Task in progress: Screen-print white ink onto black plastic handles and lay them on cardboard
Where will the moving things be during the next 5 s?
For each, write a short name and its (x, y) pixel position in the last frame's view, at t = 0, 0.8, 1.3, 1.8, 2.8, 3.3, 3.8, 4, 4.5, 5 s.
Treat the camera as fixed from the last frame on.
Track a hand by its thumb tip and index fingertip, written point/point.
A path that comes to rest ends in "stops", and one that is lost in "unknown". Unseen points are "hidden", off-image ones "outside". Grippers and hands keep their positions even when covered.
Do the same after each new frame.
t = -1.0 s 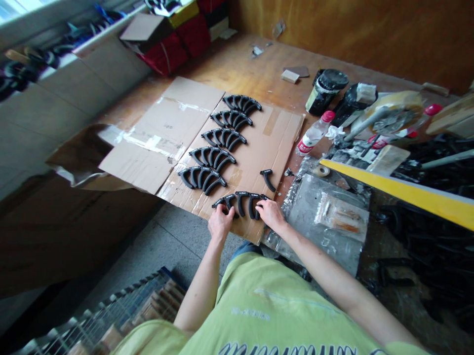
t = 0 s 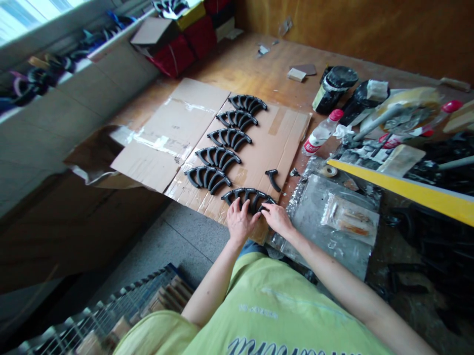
bunch of black plastic handles: (249, 199) (240, 187) (279, 119) (283, 111) stops
black plastic handle: (273, 179) (273, 179) (273, 179) (273, 179) (271, 182) (272, 183) (272, 185) (273, 185) (279, 185) (283, 195)
left hand: (257, 213)/(248, 201) (254, 200)/(245, 191) (288, 131)/(280, 124) (293, 120)/(285, 109) (271, 193)/(269, 191) (269, 192)/(263, 184) (270, 193)/(263, 188) (269, 196)/(263, 191) (279, 197)/(274, 194) (335, 238)/(333, 210)
right hand: (263, 210)/(262, 204) (263, 215)/(259, 205) (251, 225)/(253, 209) unknown

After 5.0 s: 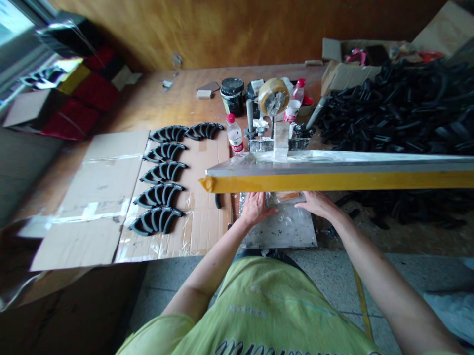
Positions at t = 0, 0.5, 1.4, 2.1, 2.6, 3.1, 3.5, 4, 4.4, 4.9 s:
black plastic handle: hidden hidden hidden hidden hidden hidden hidden (357, 200) (290, 194) hidden
yellow-edged printing screen frame: (326, 172) (326, 172) (326, 172) (326, 172) (326, 172) (326, 172) (326, 172) (326, 172) (326, 172) (308, 208)
left hand: (278, 211)/(268, 190) (271, 202)/(270, 187) (270, 191)/(268, 183) (270, 188)/(268, 179) unknown
right hand: (295, 203)/(291, 187) (292, 201)/(290, 187) (294, 193)/(292, 184) (301, 187)/(302, 175) (296, 192)/(294, 181) (294, 202)/(289, 186) (331, 197)/(332, 197) (334, 199)/(334, 189) (292, 192)/(282, 189) (330, 170)/(322, 160)

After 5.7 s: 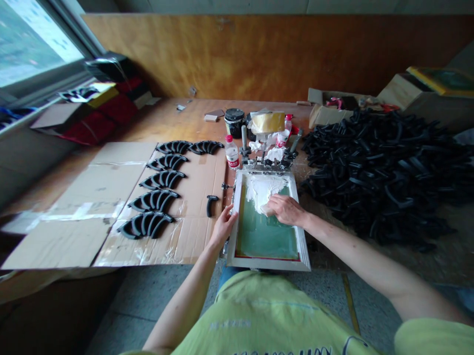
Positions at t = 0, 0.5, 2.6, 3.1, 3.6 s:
yellow-edged printing screen frame: (267, 218) (269, 219) (289, 179) (277, 204) (272, 218)
ink-stained squeegee: (267, 206) (265, 195) (270, 160) stops
left hand: (238, 213)/(235, 206) (237, 211)/(233, 203) (222, 166)/(234, 176) (219, 182)/(234, 183) (227, 197)/(235, 199)
right hand: (273, 208)/(270, 210) (266, 198)/(263, 192) (274, 208)/(267, 200) unknown

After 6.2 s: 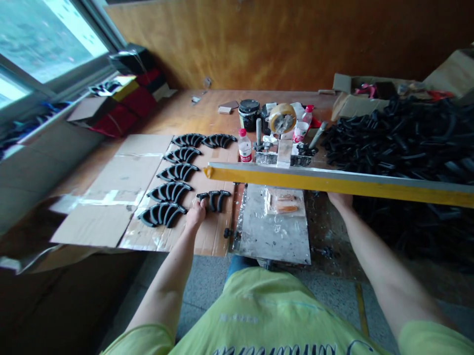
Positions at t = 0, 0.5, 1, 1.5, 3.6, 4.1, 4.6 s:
black plastic handle: hidden (280, 202) hidden hidden (190, 206) (197, 204) (197, 204)
black plastic handle: hidden hidden hidden hidden (332, 197) (280, 201) hidden
yellow-edged printing screen frame: (318, 179) (318, 179) (285, 221) (280, 217) (319, 174) (319, 174) (286, 210)
ink-stained squeegee: (284, 152) (284, 152) (284, 152) (282, 199) (287, 155) stops
left hand: (206, 201)/(203, 205) (230, 168)/(239, 179) (241, 202)/(247, 199) (248, 212)/(243, 202) (196, 204)/(194, 212) (218, 182)/(222, 187) (235, 190)/(247, 192)

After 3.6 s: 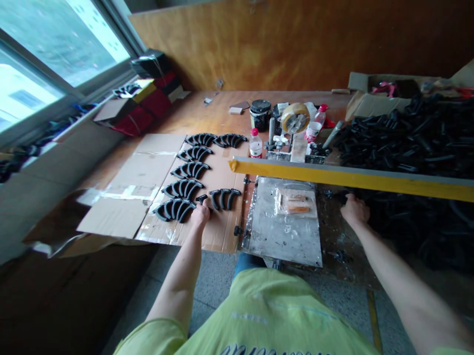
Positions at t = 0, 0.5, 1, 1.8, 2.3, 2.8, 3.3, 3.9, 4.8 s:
black plastic handle: (346, 199) (291, 201) hidden hidden hidden hidden (293, 201) (267, 210) (203, 199)
yellow-edged printing screen frame: (333, 176) (333, 176) (297, 210) (289, 217) (289, 217) (293, 219) (329, 175) stops
ink-stained squeegee: (298, 149) (298, 149) (298, 149) (298, 189) (292, 194) (299, 165) (302, 150) stops
left hand: (208, 201)/(205, 209) (231, 180)/(234, 185) (249, 187)/(260, 190) (259, 211)/(256, 204) (259, 210)/(256, 204) (253, 201)/(256, 197) (258, 180)/(265, 181) (268, 220)/(270, 224) (204, 198)/(211, 203)
right hand: (345, 205)/(344, 199) (300, 207)/(290, 202) unknown

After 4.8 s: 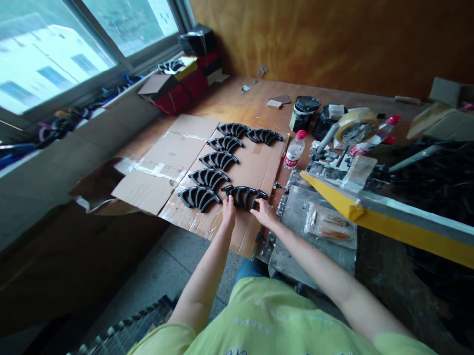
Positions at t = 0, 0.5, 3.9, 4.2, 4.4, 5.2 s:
black plastic handle: hidden hidden (442, 272) (333, 224) (327, 222) hidden
yellow-edged printing screen frame: (385, 209) (385, 209) (385, 209) (385, 209) (385, 209) (345, 240)
right hand: (253, 210)/(254, 201) (258, 203)/(259, 194) (427, 271)/(433, 263) (341, 235)/(333, 225) (335, 232)/(326, 221) (381, 230)/(371, 224)

